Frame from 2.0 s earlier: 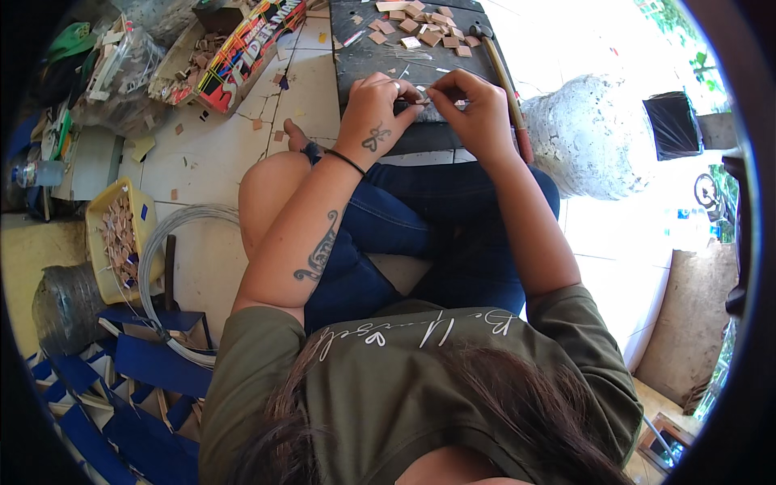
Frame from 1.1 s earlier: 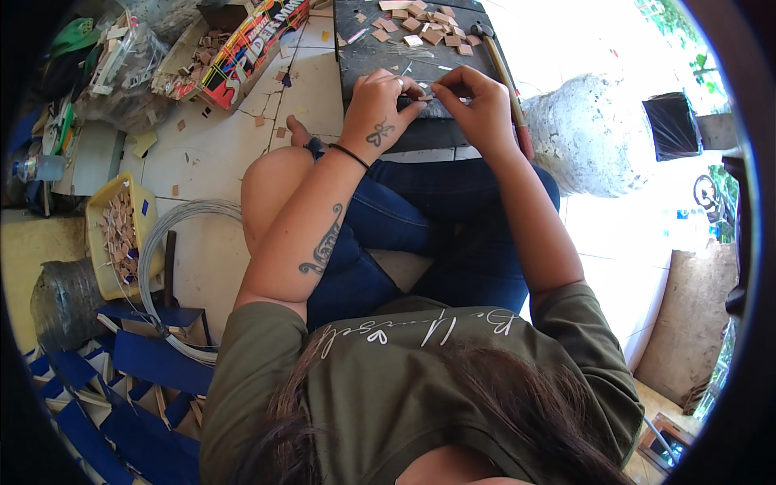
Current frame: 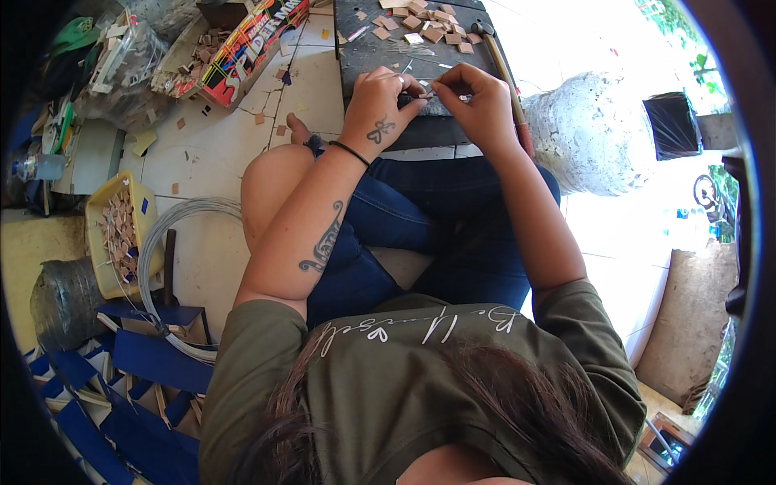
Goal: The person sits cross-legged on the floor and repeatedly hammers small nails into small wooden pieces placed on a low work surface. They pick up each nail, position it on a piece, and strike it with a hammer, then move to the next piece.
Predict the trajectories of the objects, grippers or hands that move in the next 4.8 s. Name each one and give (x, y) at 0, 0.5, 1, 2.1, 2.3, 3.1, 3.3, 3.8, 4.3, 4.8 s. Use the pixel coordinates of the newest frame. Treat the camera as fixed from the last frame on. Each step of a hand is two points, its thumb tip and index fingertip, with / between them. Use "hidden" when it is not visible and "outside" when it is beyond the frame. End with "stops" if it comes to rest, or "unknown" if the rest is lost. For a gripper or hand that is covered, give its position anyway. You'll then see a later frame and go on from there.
wooden-handled hammer: (507, 79) (507, 79) (507, 79) (507, 79) (507, 79) (511, 110) (504, 117) (493, 120) (487, 90) (490, 85)
small square wooden piece: (423, 96) (424, 97) (425, 97) (423, 97) (425, 90) (430, 91) (429, 91) (429, 90) (424, 86) (432, 77)
thin metal nail: (430, 93) (432, 94) (434, 93) (429, 91) (429, 84) (429, 86) (428, 85) (428, 85) (424, 82) (441, 76)
right hand: (436, 88)/(440, 84) (438, 88)/(440, 84) (439, 85)/(445, 83) (434, 88)/(440, 84) (433, 88)/(438, 82) (543, 178)/(540, 141) (539, 188)/(539, 147) (529, 187)/(527, 148) (508, 121)/(516, 97) (447, 78)/(446, 78)

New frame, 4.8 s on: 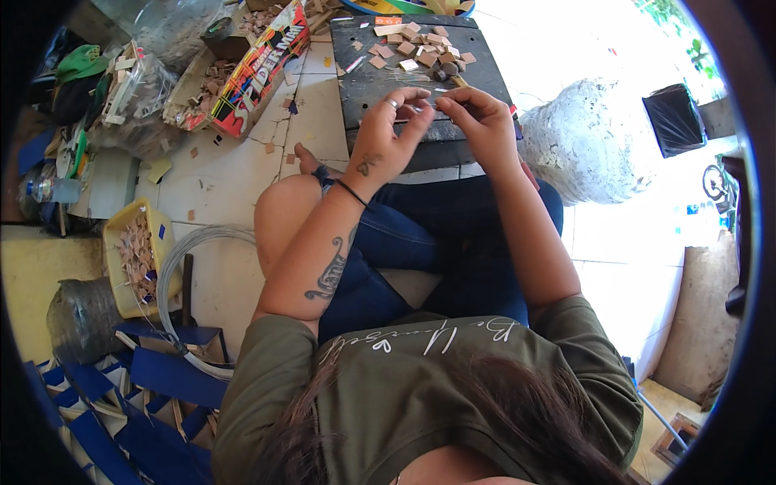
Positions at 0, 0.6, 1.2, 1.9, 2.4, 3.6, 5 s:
small square wooden piece: (426, 103) (432, 118) (437, 117) (437, 120) (439, 123) (442, 125) (421, 129)
thin metal nail: (434, 101) (444, 113) (447, 114) (444, 118) (446, 118) (447, 117) (458, 115)
left hand: (432, 111)/(430, 110) (432, 118)/(437, 140) (434, 119)/(443, 126) (438, 129)/(441, 131) (438, 132)/(440, 139) (440, 133)/(443, 144) (418, 135)/(421, 124)
right hand: (440, 102)/(440, 102) (445, 100)/(443, 108) (450, 105)/(446, 102) (449, 109)/(447, 110) (449, 108)/(447, 114) (451, 108)/(452, 121) (467, 105)/(466, 105)

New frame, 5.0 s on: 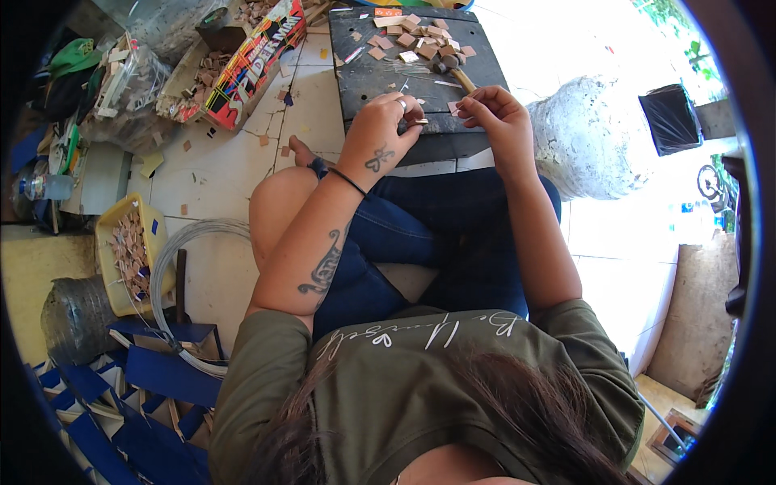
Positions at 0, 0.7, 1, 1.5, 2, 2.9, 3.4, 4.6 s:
wooden-handled hammer: (480, 101) (480, 101) (480, 101) (480, 101) (480, 101) (486, 110) (491, 129) (488, 123)
small square wooden piece: (421, 121) (424, 120) (424, 120) (425, 119) (426, 118) (432, 109) stops
thin metal nail: (458, 108) (431, 116) (430, 115) (431, 115) (430, 114) stops
left hand: (417, 127)/(420, 116) (427, 126)/(417, 120) (426, 127)/(416, 116) (428, 126)/(417, 115) (426, 126)/(416, 115) (432, 114)/(427, 114) stops
right hand: (467, 98)/(467, 98) (436, 109)/(443, 105) (436, 109)/(442, 106) (437, 106)/(443, 103) (436, 106)/(441, 103) (497, 138)/(515, 113) (519, 188)/(512, 160) (510, 165)/(512, 138)

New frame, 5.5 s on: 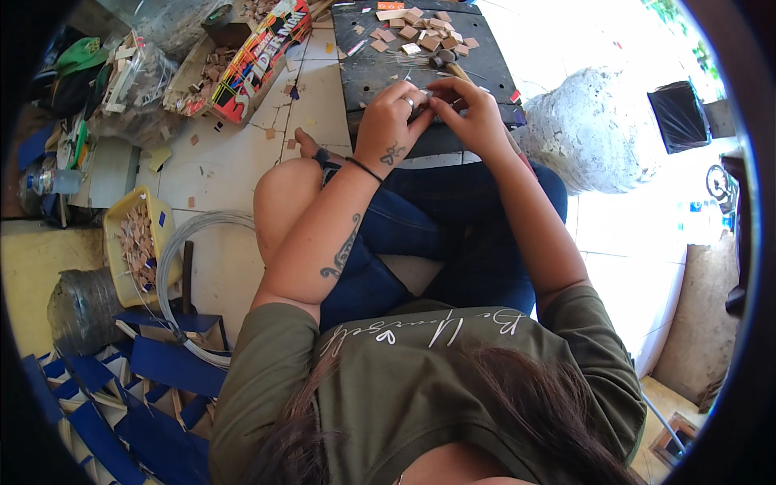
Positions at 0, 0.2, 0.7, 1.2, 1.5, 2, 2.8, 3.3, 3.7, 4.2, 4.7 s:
wooden-handled hammer: (479, 99) (479, 99) (479, 99) (479, 99) (479, 99) (479, 99) (479, 99) (479, 99) (479, 99) (484, 105) (504, 120)
thin metal nail: (429, 96) (427, 95) (449, 77) (440, 102) (441, 102) (434, 103) (433, 101) (433, 102) (428, 95) stops
right hand: (435, 101)/(430, 92) (430, 99)/(424, 88) (463, 91)/(455, 78) (456, 98)/(449, 89) (450, 93)/(450, 86) (438, 95)/(440, 88) (437, 97)/(438, 91) (436, 98)/(437, 92) (431, 95)/(434, 90) (499, 142)/(512, 113) (532, 183)/(527, 159)

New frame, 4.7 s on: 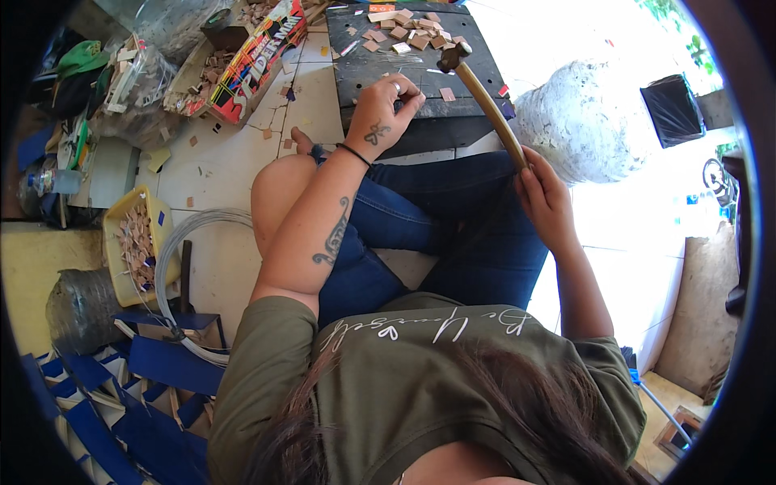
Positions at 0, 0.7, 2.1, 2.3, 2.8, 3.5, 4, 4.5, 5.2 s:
wooden-handled hammer: (492, 113) (499, 104) (473, 101) stops
small square wooden piece: (421, 95) (420, 95) (407, 102) (407, 102) (407, 102) (407, 102) (407, 102) (399, 96) (400, 62)
small square wooden piece: hidden hidden hidden hidden hidden (409, 33) (419, 58) (350, 90) (391, 95)
thin metal nail: (420, 91) (419, 90) (509, 148) (511, 160) (514, 164) (525, 148) (520, 142) (406, 108) (438, 93)
left hand: (420, 98)/(415, 98) (420, 99)/(414, 100) (443, 158)/(427, 160) (444, 156)/(420, 164) (446, 158)/(429, 156) (409, 45)/(413, 36) (423, 70)/(418, 57) (356, 96)/(350, 88) (393, 104)/(388, 94)
right hand: (522, 172)/(516, 150) (530, 180)/(529, 153) (514, 147)/(510, 143) (518, 155)/(514, 151) (524, 162)/(520, 159) (536, 145)/(536, 140) (526, 136)/(530, 130) (420, 84)/(412, 91) (446, 79)/(442, 79)

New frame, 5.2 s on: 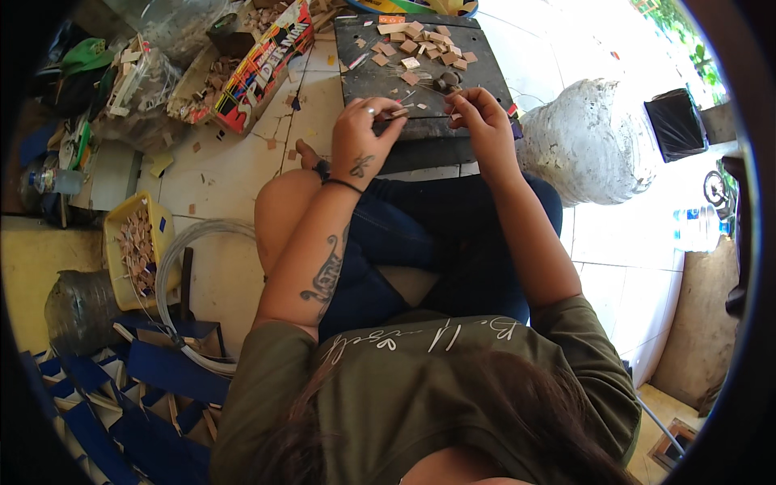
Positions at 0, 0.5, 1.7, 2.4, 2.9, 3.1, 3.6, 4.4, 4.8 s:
wooden-handled hammer: (480, 120) (480, 120) (480, 120) (481, 123) (493, 129) (488, 134) (492, 129) (500, 93) (500, 85)
small square wooden piece: (399, 113) (416, 119) (416, 118) (423, 108) (422, 107) (421, 107) (420, 109) (292, 115) (124, 237)
thin metal nail: (446, 112) (424, 114) (420, 113) (421, 105) (420, 104) (420, 104) (419, 105) (292, 111) (121, 234)
left hand: (401, 121)/(397, 111) (412, 126)/(406, 114) (416, 126)/(409, 119) (425, 113)/(418, 115) (423, 114)/(414, 116) (423, 114)/(415, 116) (422, 115)/(415, 117) (292, 129)/(291, 120) (141, 245)/(134, 243)
right hand: (455, 98)/(451, 98) (428, 106)/(434, 102) (423, 111)/(429, 105) (498, 167)/(508, 138) (525, 201)/(524, 167) (524, 204)/(521, 169) (523, 201)/(520, 167) (511, 138)/(519, 114) (446, 92)/(446, 87)

